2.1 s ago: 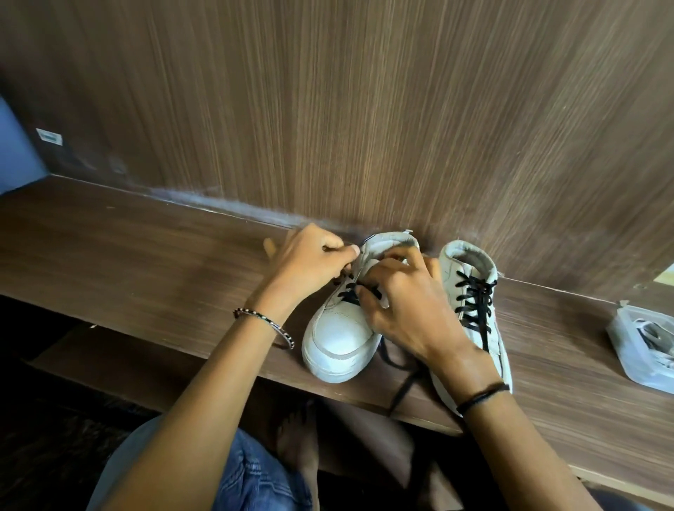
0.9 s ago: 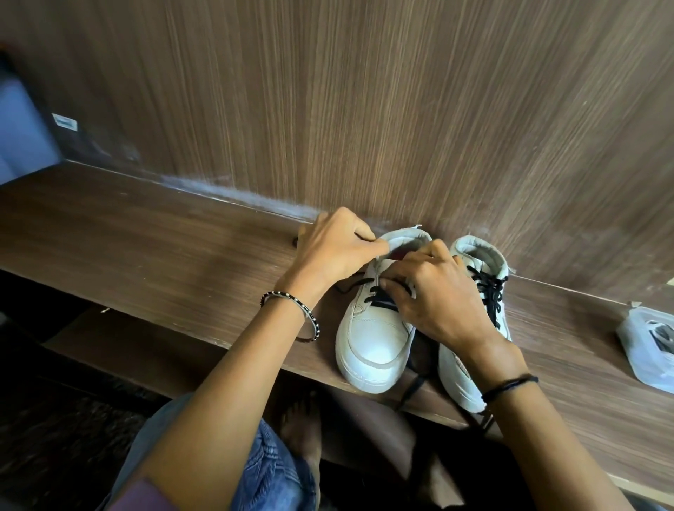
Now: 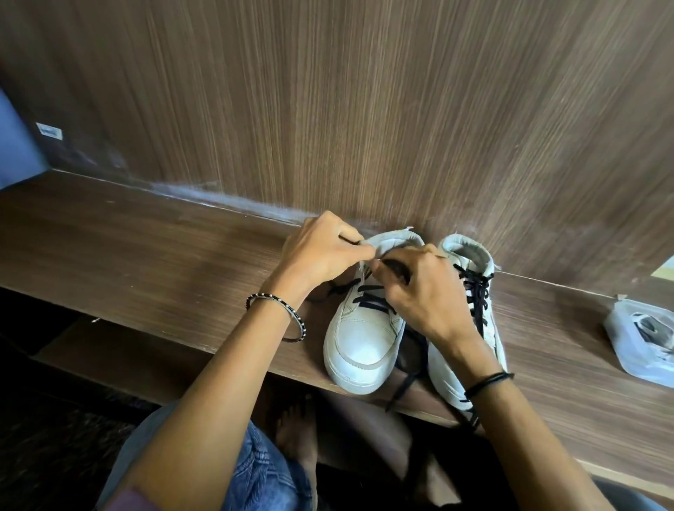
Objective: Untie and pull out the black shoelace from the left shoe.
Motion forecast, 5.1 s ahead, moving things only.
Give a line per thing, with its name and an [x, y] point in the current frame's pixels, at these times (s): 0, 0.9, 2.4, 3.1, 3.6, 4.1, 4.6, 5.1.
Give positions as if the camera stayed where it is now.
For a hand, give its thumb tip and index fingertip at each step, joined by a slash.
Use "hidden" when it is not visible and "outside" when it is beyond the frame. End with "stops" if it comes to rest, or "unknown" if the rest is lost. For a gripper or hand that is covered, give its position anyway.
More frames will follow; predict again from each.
left hand: [372, 247]/[364, 252] [376, 250]/[357, 261] [366, 261]/[341, 270] [374, 259]/[348, 275] [373, 260]/[349, 272] [378, 261]/[350, 276] [369, 263]/[341, 269] [371, 263]/[351, 276]
right hand: [372, 262]/[377, 277] [367, 283]/[370, 279] [378, 265]/[376, 270] [384, 260]/[383, 259] [401, 257]/[401, 265] [400, 235]/[401, 247] [373, 277]/[385, 283] [424, 231]/[419, 247]

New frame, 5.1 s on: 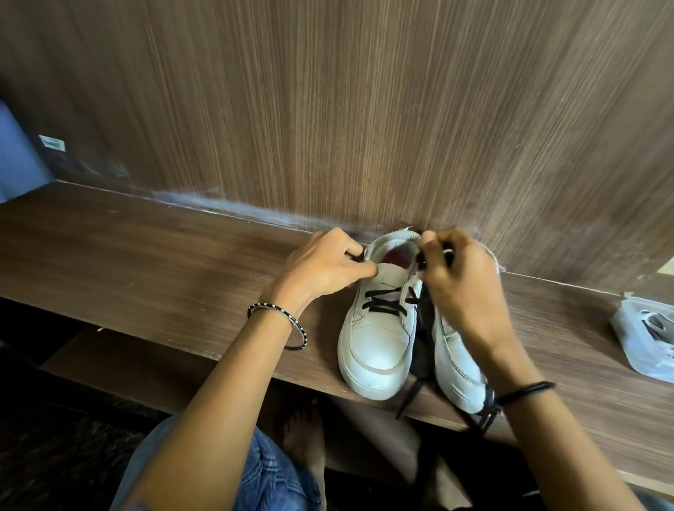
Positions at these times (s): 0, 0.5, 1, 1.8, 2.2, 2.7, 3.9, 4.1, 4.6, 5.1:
black shoelace: [388, 301] [399, 307] [403, 310] [405, 304] [410, 303] [403, 303] [398, 303] [399, 303] stops
left hand: [375, 267]/[355, 280] [400, 273]/[407, 269] [399, 282]/[388, 289] [397, 279]/[402, 281] [395, 261]/[401, 267] [386, 231]/[394, 233] [393, 257]/[401, 263] [382, 245]/[389, 248] [397, 277]/[401, 275] [396, 253]/[396, 256]
right hand: [428, 234]/[423, 250] [455, 231]/[429, 282] [400, 262]/[400, 266] [406, 267]/[408, 267] [413, 264]/[414, 266] stops

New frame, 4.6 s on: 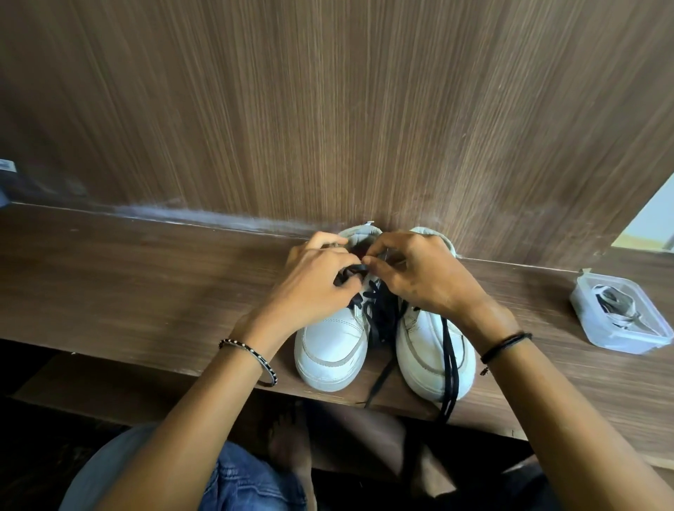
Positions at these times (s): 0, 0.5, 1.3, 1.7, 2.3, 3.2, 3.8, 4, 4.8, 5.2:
white sneaker: [339, 316] [341, 314] [336, 312] [336, 318] [329, 295] [338, 314] [339, 305] [337, 305] stops
black shoelace: [364, 298] [364, 296] [362, 295] [366, 296] [354, 292] [361, 300] [343, 299] [341, 298] [328, 298] [332, 295]
left hand: [356, 273]/[361, 271] [352, 250]/[354, 253] [362, 281]/[366, 277] [347, 271]/[359, 270] [301, 220]/[314, 228] [358, 284]/[356, 299] [310, 228]/[317, 236] [323, 231]/[323, 247] [337, 257]/[352, 244] [328, 257]/[346, 239]
right hand: [368, 259]/[367, 259] [371, 257]/[370, 260] [371, 259]/[370, 261] [371, 259]/[368, 262] [370, 261]/[373, 265] [365, 265]/[379, 268] [372, 268]/[382, 272] [366, 265]/[375, 269] [327, 287]/[331, 286] [353, 269]/[356, 271]

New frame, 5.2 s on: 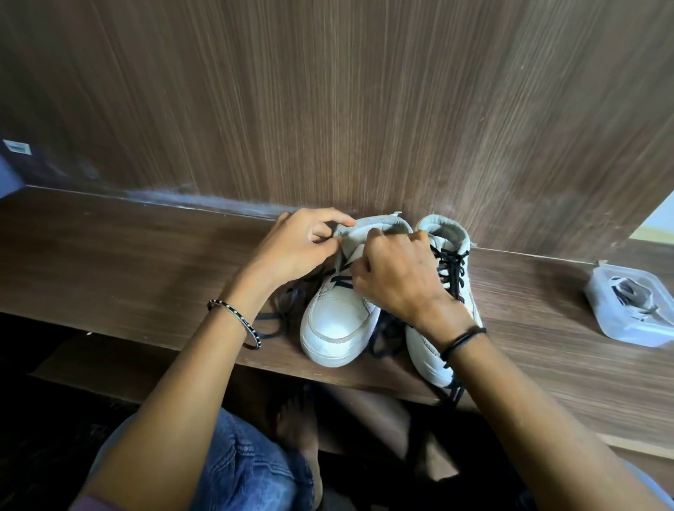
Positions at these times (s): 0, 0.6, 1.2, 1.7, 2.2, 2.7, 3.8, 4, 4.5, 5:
black shoelace: [343, 281] [347, 282] [348, 284] [360, 281] [357, 284] [359, 281] [356, 283] [353, 286] [360, 283] [344, 282]
left hand: [340, 244]/[359, 226] [337, 239]/[355, 224] [337, 242]/[358, 224] [341, 240]/[356, 217] [336, 241]/[356, 220] [344, 240]/[355, 216] [344, 242]/[354, 217] [336, 244]/[356, 223] [340, 242]/[350, 212] [342, 240]/[356, 223]
right hand: [365, 255]/[368, 257] [384, 278]/[376, 262] [348, 258]/[343, 257] [392, 205]/[393, 225] [359, 246]/[358, 253] [379, 207]/[379, 219] [361, 231]/[364, 235] [339, 275]/[341, 274] [386, 221]/[384, 214] [344, 252]/[344, 254]

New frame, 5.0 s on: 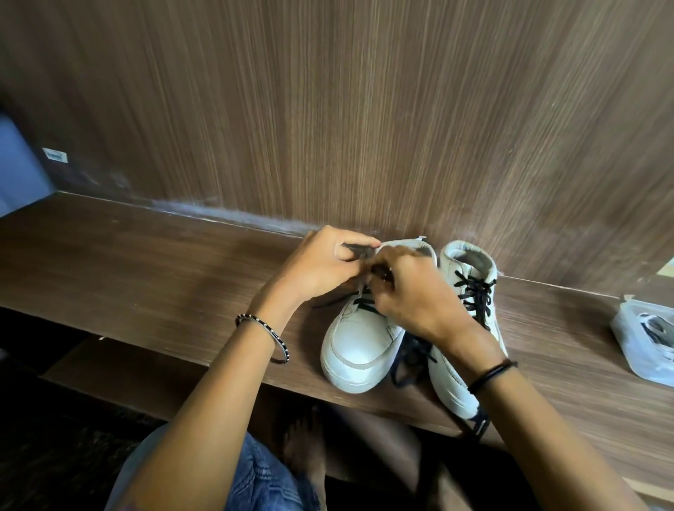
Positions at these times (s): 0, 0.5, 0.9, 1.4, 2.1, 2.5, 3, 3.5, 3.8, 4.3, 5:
white sneaker: [368, 316] [376, 318] [382, 320] [383, 318] [377, 325] [393, 320] [397, 317] [397, 322] [395, 314] stops
black shoelace: [368, 303] [377, 306] [383, 307] [385, 308] [379, 288] [389, 308] [441, 311] [440, 329] [434, 329] [436, 331] [430, 332]
left hand: [367, 261]/[382, 245] [364, 263]/[383, 244] [365, 266]/[382, 242] [366, 268]/[385, 246] [372, 262]/[388, 246] [369, 272]/[385, 248] [388, 260]/[396, 255] [413, 298]/[413, 298] [389, 270]/[389, 278] [418, 294]/[420, 295] [418, 286]/[412, 282]
right hand: [369, 274]/[368, 275] [398, 267]/[403, 277] [412, 271]/[409, 261] [375, 290]/[373, 290] [373, 278]/[378, 285] [386, 269]/[398, 286] [448, 224]/[439, 243] [424, 259]/[453, 272] [425, 268]/[444, 278] [432, 269]/[442, 275] [426, 264]/[437, 271]

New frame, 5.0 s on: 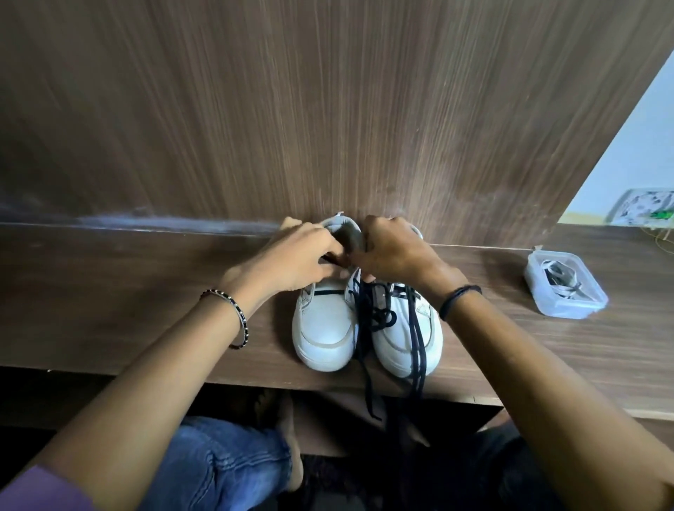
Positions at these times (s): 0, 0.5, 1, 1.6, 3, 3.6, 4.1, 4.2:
left hand: [350, 268]/[346, 265] [312, 223]/[311, 230] [345, 263]/[342, 263] [338, 263]/[343, 249] [340, 268]/[329, 275] [315, 222]/[309, 241] [364, 270]/[338, 278] [361, 270]/[335, 275]

